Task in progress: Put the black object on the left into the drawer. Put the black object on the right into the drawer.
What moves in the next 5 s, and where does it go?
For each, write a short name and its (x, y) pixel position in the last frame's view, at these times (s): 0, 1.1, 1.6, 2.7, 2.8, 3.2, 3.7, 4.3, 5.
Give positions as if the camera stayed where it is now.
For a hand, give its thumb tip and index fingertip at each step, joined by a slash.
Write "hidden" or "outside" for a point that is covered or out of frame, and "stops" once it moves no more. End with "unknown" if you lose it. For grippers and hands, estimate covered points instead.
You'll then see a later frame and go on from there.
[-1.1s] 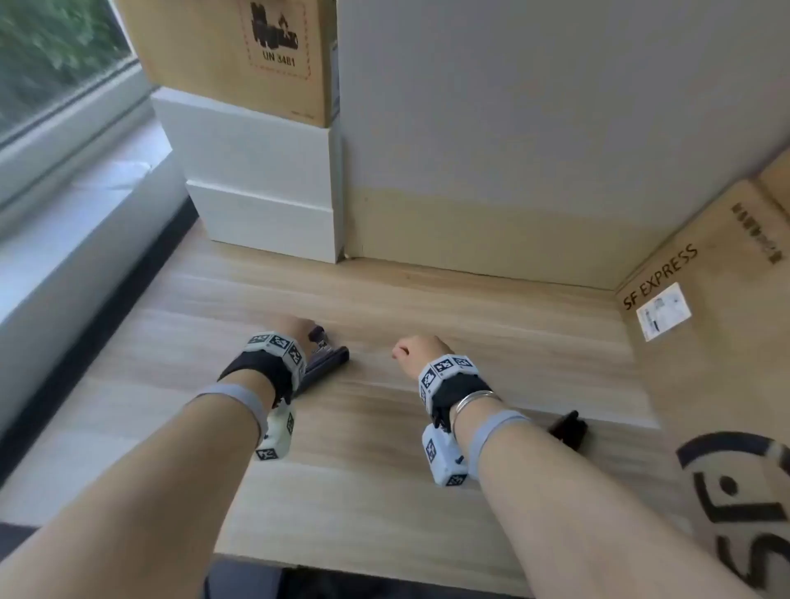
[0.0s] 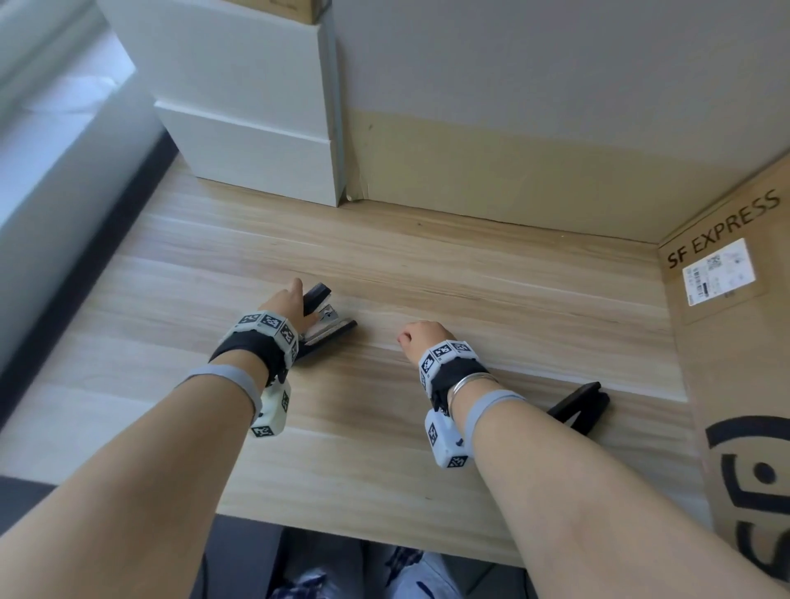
large black stapler: (316, 325) (218, 432) outside (128, 571) (136, 564) (148, 559) (123, 592) stops
small black stapler: (580, 409) (580, 409) (580, 409) (580, 409) (580, 409) (580, 409) (580, 409) (580, 409) (558, 410)
left hand: (317, 315)/(298, 301) (229, 426)/(214, 403) (52, 576)/(23, 573) (149, 581)/(132, 571) (153, 576)/(136, 563) (170, 569)/(147, 563) (140, 561)/(121, 547) (204, 429)/(195, 423) (403, 372)/(401, 370)
right hand: (410, 334)/(407, 349) (336, 397)/(328, 383) (249, 450)/(245, 420) (221, 452)/(218, 408) (220, 454)/(218, 408) (216, 457)/(218, 410) (217, 455)/(216, 409) (347, 426)/(338, 396) (568, 439)/(561, 404)

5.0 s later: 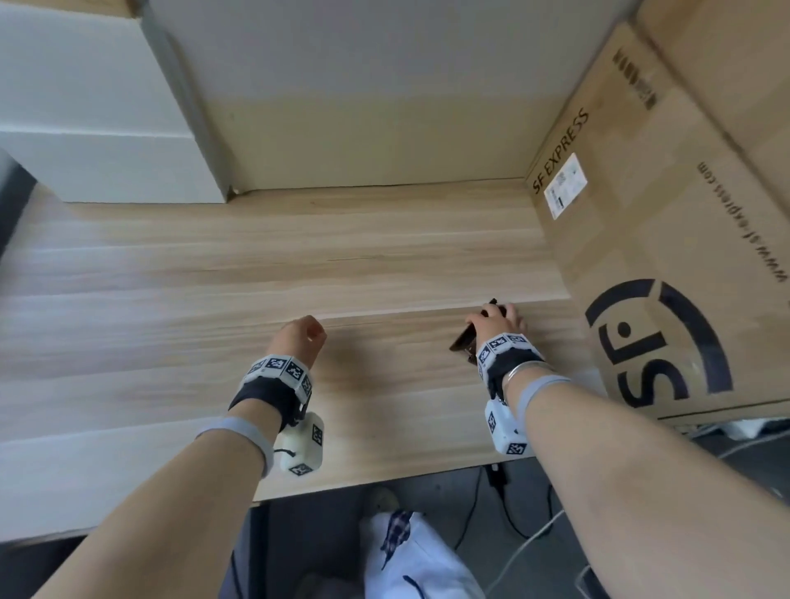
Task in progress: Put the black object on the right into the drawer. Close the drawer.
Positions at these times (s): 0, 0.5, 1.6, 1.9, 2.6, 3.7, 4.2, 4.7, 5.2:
small black stapler: (473, 335) (452, 332) (220, 437) (145, 493) outside (189, 572) (178, 593) stops
gray drawer with wooden front: (244, 550) (244, 550) (244, 550) (244, 550) (244, 550) (244, 550) (244, 550) outside (215, 548)
left hand: (320, 333)/(320, 333) (327, 329)/(329, 329) (227, 466)/(218, 430) (163, 517)/(149, 480) outside outside/(180, 582) outside outside outside
right hand: (476, 349)/(467, 324) (468, 342)/(460, 314) (195, 447)/(227, 419) (154, 448)/(178, 450) (217, 415)/(215, 376) (223, 416)/(215, 377) stops

